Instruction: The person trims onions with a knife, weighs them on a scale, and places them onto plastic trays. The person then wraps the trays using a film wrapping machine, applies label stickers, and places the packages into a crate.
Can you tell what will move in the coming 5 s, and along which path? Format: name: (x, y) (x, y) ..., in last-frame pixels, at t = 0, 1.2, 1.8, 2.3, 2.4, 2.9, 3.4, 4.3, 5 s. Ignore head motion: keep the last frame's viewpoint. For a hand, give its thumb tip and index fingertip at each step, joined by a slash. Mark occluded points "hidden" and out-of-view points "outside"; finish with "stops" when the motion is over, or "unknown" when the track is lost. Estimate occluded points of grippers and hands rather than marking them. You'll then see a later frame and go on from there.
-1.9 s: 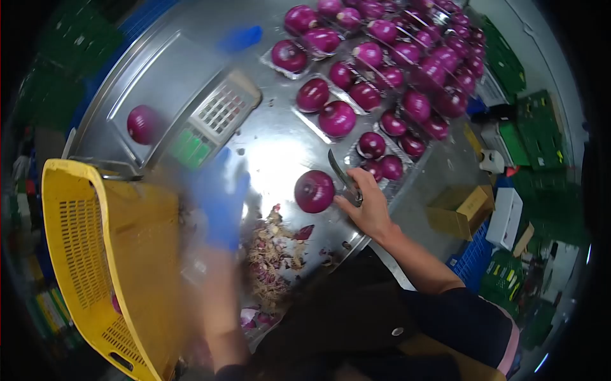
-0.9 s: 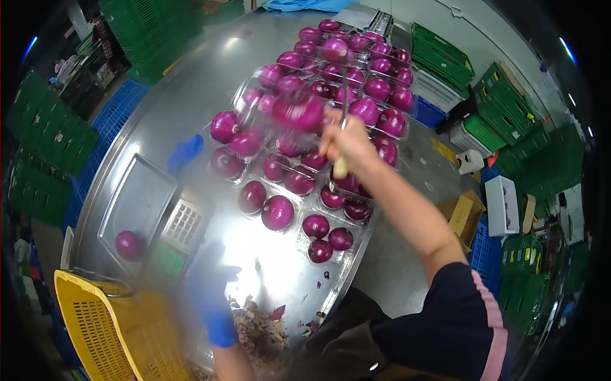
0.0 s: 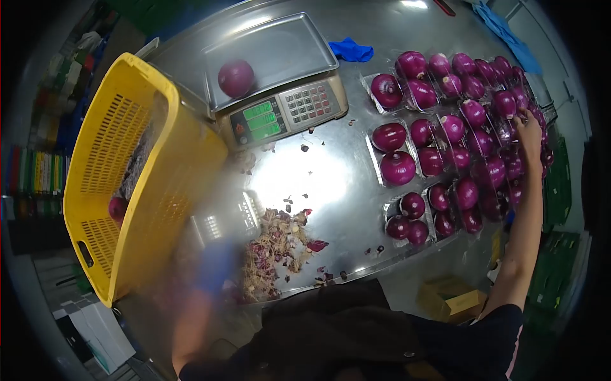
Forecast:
curved knife: hidden (286, 242) (368, 243) (277, 256) (269, 262) (258, 253) (229, 300) (274, 293) (279, 305)
clear tray with one onion: (502, 105) (488, 117) stops
red onion: (118, 208) (118, 208) (118, 208) (116, 203) (118, 203) (92, 198) (199, 285) (234, 299) (240, 298)
clear plastic tray: hidden (261, 244) (335, 198) stops
left hand: (231, 254)/(232, 232) (236, 262)/(234, 263) (103, 262)/(91, 247) (118, 208)/(109, 201) (120, 207)/(116, 204) (80, 210)/(82, 189) (189, 314)/(182, 262) (205, 314)/(228, 283) (212, 302)/(241, 292)
right hand: (516, 116)/(522, 110) (266, 250)/(276, 236) (362, 220)/(365, 222) (274, 262)/(276, 258) (264, 267)/(266, 263) (252, 264)/(256, 258) (228, 313)/(245, 298) (279, 305)/(294, 302) (284, 316)/(298, 306)

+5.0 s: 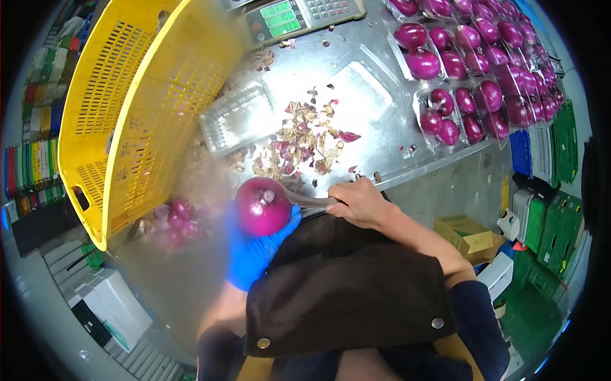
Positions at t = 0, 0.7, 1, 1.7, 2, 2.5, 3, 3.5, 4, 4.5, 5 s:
curved knife: (315, 201) outside outside (417, 87) (405, 83) (401, 91) (399, 99) (519, 56) (500, 33) (431, 92) (314, 116)
red onion: outside outside outside (392, 89) (395, 85) (383, 87) (382, 79) (496, 36) (499, 41) (492, 41) (492, 41)
red onion: (263, 206) (258, 122) (268, 75) (362, 66) (368, 62) (361, 59) (361, 48) (482, 3) (489, 12) (477, 10) (477, 10)
clear plastic tray: (362, 90) (362, 90) (362, 90) (362, 90) (365, 89) (358, 86) (356, 74) (478, 24) (487, 29) (482, 27) (482, 27)
stack of clear plastic trays: (240, 118) (240, 118) (240, 118) (240, 118) (240, 118) (240, 118) hidden hidden hidden (254, 107) (238, 121)
left hand: (230, 202)/(265, 191) (242, 131)/(251, 107) (262, 88)/(257, 69) (362, 73)/(350, 45) (361, 79)/(378, 45) (359, 76)/(366, 38) (341, 65)/(342, 29) (455, 1)/outside (465, 7)/outside (262, 101)/(254, 93) (244, 149)/(238, 144)
right hand: (323, 213)/(338, 202) outside outside (401, 101)/(422, 89) (387, 101)/(418, 74) (386, 96)/(400, 74) (395, 103)/(405, 87) (515, 54)/(517, 52) (497, 45)/(509, 40) (419, 98)/(418, 85) (318, 137)/(315, 124)

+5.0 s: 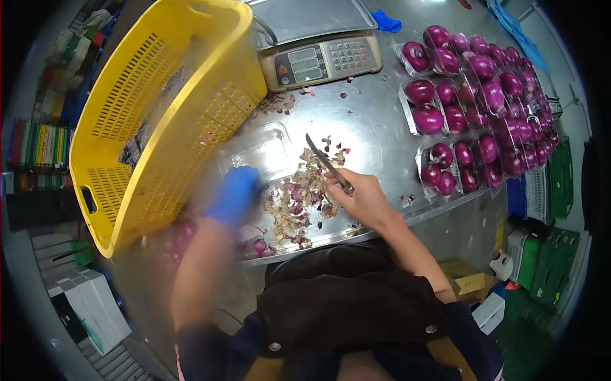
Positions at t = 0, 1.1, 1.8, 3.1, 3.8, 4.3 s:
curved knife: (331, 168) (404, 161) (340, 166) (336, 218) (303, 232) (311, 185)
red onion: hidden (175, 133) (155, 116) (295, 229) (294, 233) (301, 203)
clear plastic tray: (260, 155) (371, 135) stops
left hand: (261, 187)/(256, 182) (135, 145)/(138, 134) (158, 119)/(156, 108) (285, 225)/(300, 205) (267, 217)/(301, 219) (253, 201)/(277, 194)
right hand: (333, 187)/(331, 174) (392, 155)/(397, 160) (331, 175)/(336, 180) (346, 230)/(353, 235) (319, 238)/(339, 228) (285, 213)/(285, 180)

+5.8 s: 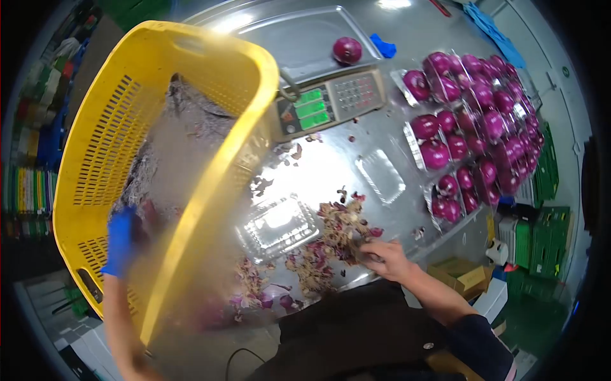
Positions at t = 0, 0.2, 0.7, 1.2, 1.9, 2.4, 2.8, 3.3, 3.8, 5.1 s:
curved knife: (361, 250) (364, 254) (361, 298) (375, 279) (354, 298) (396, 236) (397, 211) (416, 105) hidden (367, 214)
red onion: (136, 227) (93, 226) (335, 298) (338, 296) (339, 300) (366, 218) (323, 51) (332, 55) (322, 56) (317, 59)
left hand: (139, 235)/(135, 208) (104, 241)/(76, 199) (354, 320)/(347, 272) (356, 307)/(338, 268) (323, 297)/(350, 288) (376, 229)/(348, 190) (329, 54)/(297, 37) (319, 43)/(291, 31) (330, 67)/(309, 36) (130, 248)/(125, 224)
right hand: (361, 259)/(364, 254) (362, 264)/(373, 262) (372, 307)/(384, 290) (386, 287)/(387, 285) (368, 303)/(381, 287) (388, 249)/(386, 253) (395, 223)/(394, 225) (402, 115)/(410, 99) (349, 61)/(354, 39) (346, 231)/(345, 230)

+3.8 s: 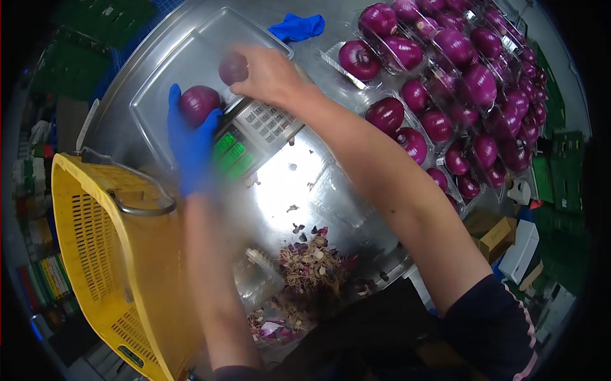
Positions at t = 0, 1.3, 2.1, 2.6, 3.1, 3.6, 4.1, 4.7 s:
curved knife: hidden (308, 280) (300, 357) (319, 358) (329, 358) (323, 347) (319, 347) (335, 309)
red onion: hidden (151, 309) outside (312, 362) (297, 337) (309, 354) (297, 339) (276, 323)
left hand: (216, 112)/(178, 89) (149, 317)/(137, 300) outside/(136, 357) (318, 380)/(312, 346) (279, 353)/(296, 327) (304, 375)/(302, 333) (269, 344)/(302, 319) (251, 329)/(275, 303)
right hand: (237, 90)/(233, 55) (294, 294)/(295, 292) (300, 370)/(287, 347) (340, 361)/(356, 340) (340, 362)/(353, 349) (336, 357)/(348, 338) (332, 352)/(348, 333) (323, 320)/(333, 314)

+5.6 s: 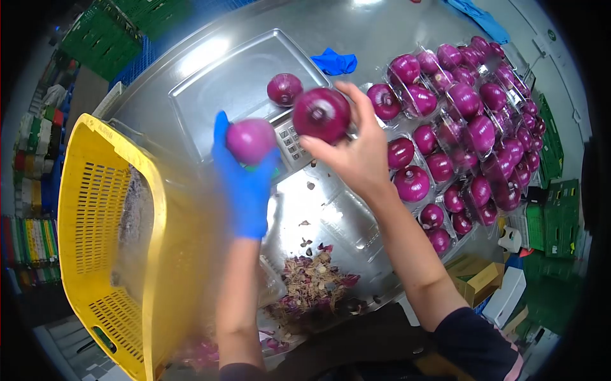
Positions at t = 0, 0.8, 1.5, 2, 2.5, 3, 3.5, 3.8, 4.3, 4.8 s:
curved knife: (351, 131) (307, 266) (360, 255) (394, 245) (400, 251) (558, 168) (547, 174) (538, 178) (517, 187) (311, 319)
red onion: (284, 90) (284, 90) (305, 106) (374, 241) (385, 243) (549, 139) hidden hidden hidden hidden
red onion: (322, 115) (314, 269) (316, 270) (316, 270) (316, 270) (316, 270) (316, 270) (316, 270) (316, 270) hidden
red onion: (251, 141) (243, 116) (264, 125) (352, 221) (356, 224) (537, 106) hidden hidden hidden hidden
clear plastic tray: (351, 227) (351, 227) (351, 227) (346, 232) (343, 229) (533, 118) hidden hidden hidden hidden
clear plastic tray: hidden hidden hidden hidden hidden hidden hidden (247, 286) (244, 284) (259, 330)
stack of clear plastic trays: (267, 283) (267, 283) (267, 283) hidden hidden hidden hidden (251, 289) (244, 288) (232, 309)
left hand: (278, 153)/(227, 120) (211, 129)/(194, 114) (285, 138)/(253, 95) (349, 228)/(360, 187) (330, 228)/(333, 210) (355, 246)/(351, 225) (253, 300)/(245, 287) (265, 319)/(259, 295) (253, 312)/(251, 299) (258, 336)/(256, 339)
right hand: (307, 139)/(340, 88) (315, 285)/(318, 255) (305, 125)/(316, 87) (384, 259)/(398, 241) (391, 260)/(391, 253) (554, 157)/(555, 159) (540, 108)/(535, 108) (539, 114)/(535, 117) (498, 185)/(493, 175) (291, 330)/(292, 311)

